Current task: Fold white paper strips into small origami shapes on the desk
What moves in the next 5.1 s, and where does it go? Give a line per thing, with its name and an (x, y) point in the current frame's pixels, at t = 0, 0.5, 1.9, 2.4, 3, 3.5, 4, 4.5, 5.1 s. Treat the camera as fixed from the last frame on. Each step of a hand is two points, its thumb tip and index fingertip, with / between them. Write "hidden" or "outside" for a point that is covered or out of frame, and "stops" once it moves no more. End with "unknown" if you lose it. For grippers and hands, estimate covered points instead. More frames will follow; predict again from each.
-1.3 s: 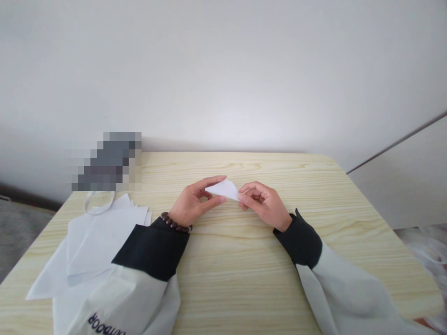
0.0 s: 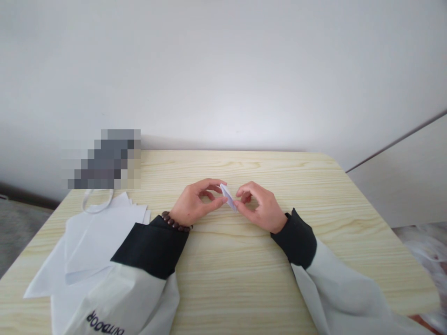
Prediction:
folded white origami paper: (228, 196) (230, 197) (231, 196) (227, 195) (228, 199) (229, 199) (230, 205) (229, 205) (235, 203)
left hand: (228, 199)/(228, 186) (227, 199)/(230, 186) (229, 195)/(232, 185) (221, 193)/(228, 182) (226, 192)/(229, 186) (225, 191)/(226, 187) (226, 193)/(225, 194) (225, 192)/(225, 193) (229, 196)/(230, 193)
right hand: (238, 202)/(238, 199) (233, 200)/(234, 196) (239, 197)/(233, 189) (238, 197)/(231, 191) (238, 197)/(230, 195) (239, 200)/(233, 191) (239, 199)/(232, 196) (238, 201)/(233, 199) (239, 199)/(231, 194)

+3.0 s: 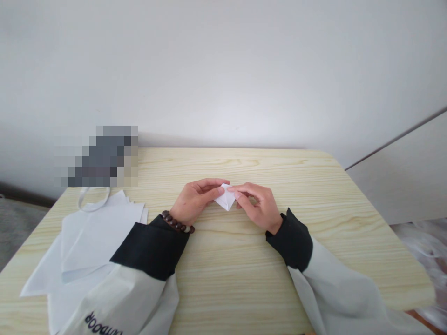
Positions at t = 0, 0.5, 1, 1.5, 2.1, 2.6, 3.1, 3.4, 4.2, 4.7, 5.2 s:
folded white origami paper: (226, 197) (227, 197) (228, 203) (227, 203) (233, 201) (231, 202) (230, 201) (233, 204) (233, 202) (233, 199) (232, 198)
left hand: (225, 190)/(228, 184) (223, 189)/(225, 185) (225, 191)/(224, 192) (224, 190)/(224, 191) (228, 194)/(228, 191) (227, 193)/(228, 191) (226, 192)/(227, 190) (228, 196)/(230, 193) stops

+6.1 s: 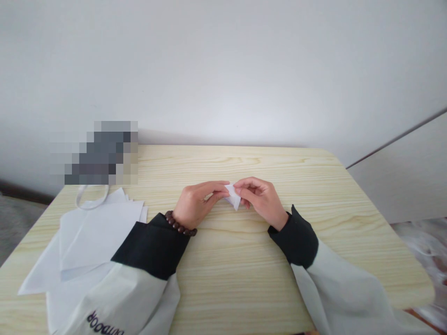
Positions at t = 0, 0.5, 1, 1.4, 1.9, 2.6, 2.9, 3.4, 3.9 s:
folded white origami paper: (233, 196) (231, 194) (237, 194) (240, 199) (241, 205) (242, 206) (240, 206) (235, 200) (232, 195)
left hand: (228, 194)/(229, 193) (230, 195)/(231, 182) (230, 191)/(230, 186) (230, 197)/(231, 196) (230, 200)/(231, 198) (231, 202)/(232, 197) (230, 199)/(233, 198) (229, 194)/(228, 190) (233, 205)/(232, 186)
right hand: (236, 190)/(234, 189) (238, 190)/(235, 188) (243, 189)/(235, 186) (239, 193)/(237, 193) (236, 199)/(237, 199) (235, 200)/(237, 200) (233, 204)/(237, 200) (237, 199)/(236, 196) (237, 196)/(237, 190)

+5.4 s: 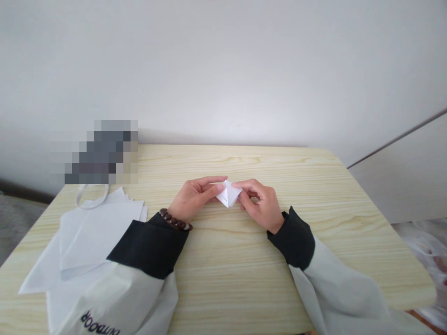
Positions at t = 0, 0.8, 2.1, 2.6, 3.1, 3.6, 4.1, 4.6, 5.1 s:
left hand: (224, 187)/(228, 179) (226, 190)/(224, 191) (225, 190)/(227, 188) stops
right hand: (240, 194)/(232, 189) (238, 198)/(230, 196) (236, 194)/(231, 189) (230, 197)/(228, 194) (229, 197)/(230, 194) (230, 197)/(232, 194) (237, 189)/(231, 191) (238, 192)/(231, 192) (236, 197)/(231, 194)

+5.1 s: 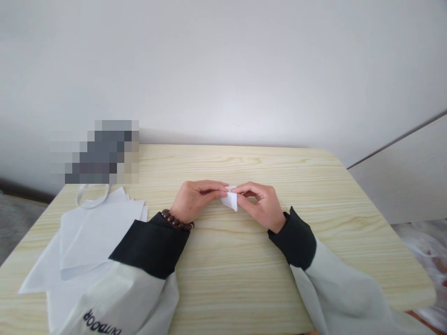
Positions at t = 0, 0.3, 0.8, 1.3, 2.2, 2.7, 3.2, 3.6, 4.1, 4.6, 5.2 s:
right hand: (237, 197)/(232, 194) (234, 196)/(230, 191) (233, 197)/(230, 194) (234, 192)/(233, 193) (239, 190)/(235, 191) (238, 190)/(235, 192) (235, 190)/(235, 192) (233, 191)/(237, 192) (237, 187)/(241, 188) (232, 193)/(233, 192) (234, 193)/(234, 190)

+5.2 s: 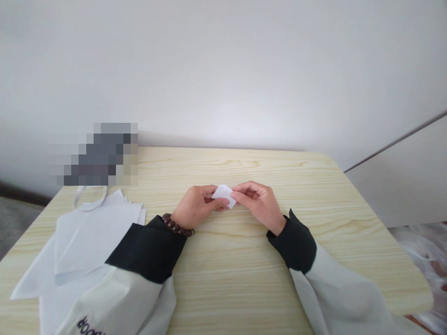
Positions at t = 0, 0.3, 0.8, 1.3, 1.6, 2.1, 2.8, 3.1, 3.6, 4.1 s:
left hand: (233, 202)/(231, 201) (230, 200)/(224, 185) (226, 202)/(227, 188) (226, 207)/(228, 200) (228, 205)/(228, 199) (226, 198)/(223, 200) (221, 195)/(224, 198) (220, 193)/(223, 189) stops
right hand: (232, 196)/(233, 193) (233, 194)/(232, 190) (234, 196)/(232, 191) (235, 208)/(231, 204) (237, 202)/(233, 201) (235, 197)/(233, 196) (235, 197)/(233, 202) (233, 192)/(235, 200) (232, 193)/(232, 195) (229, 202)/(232, 194)

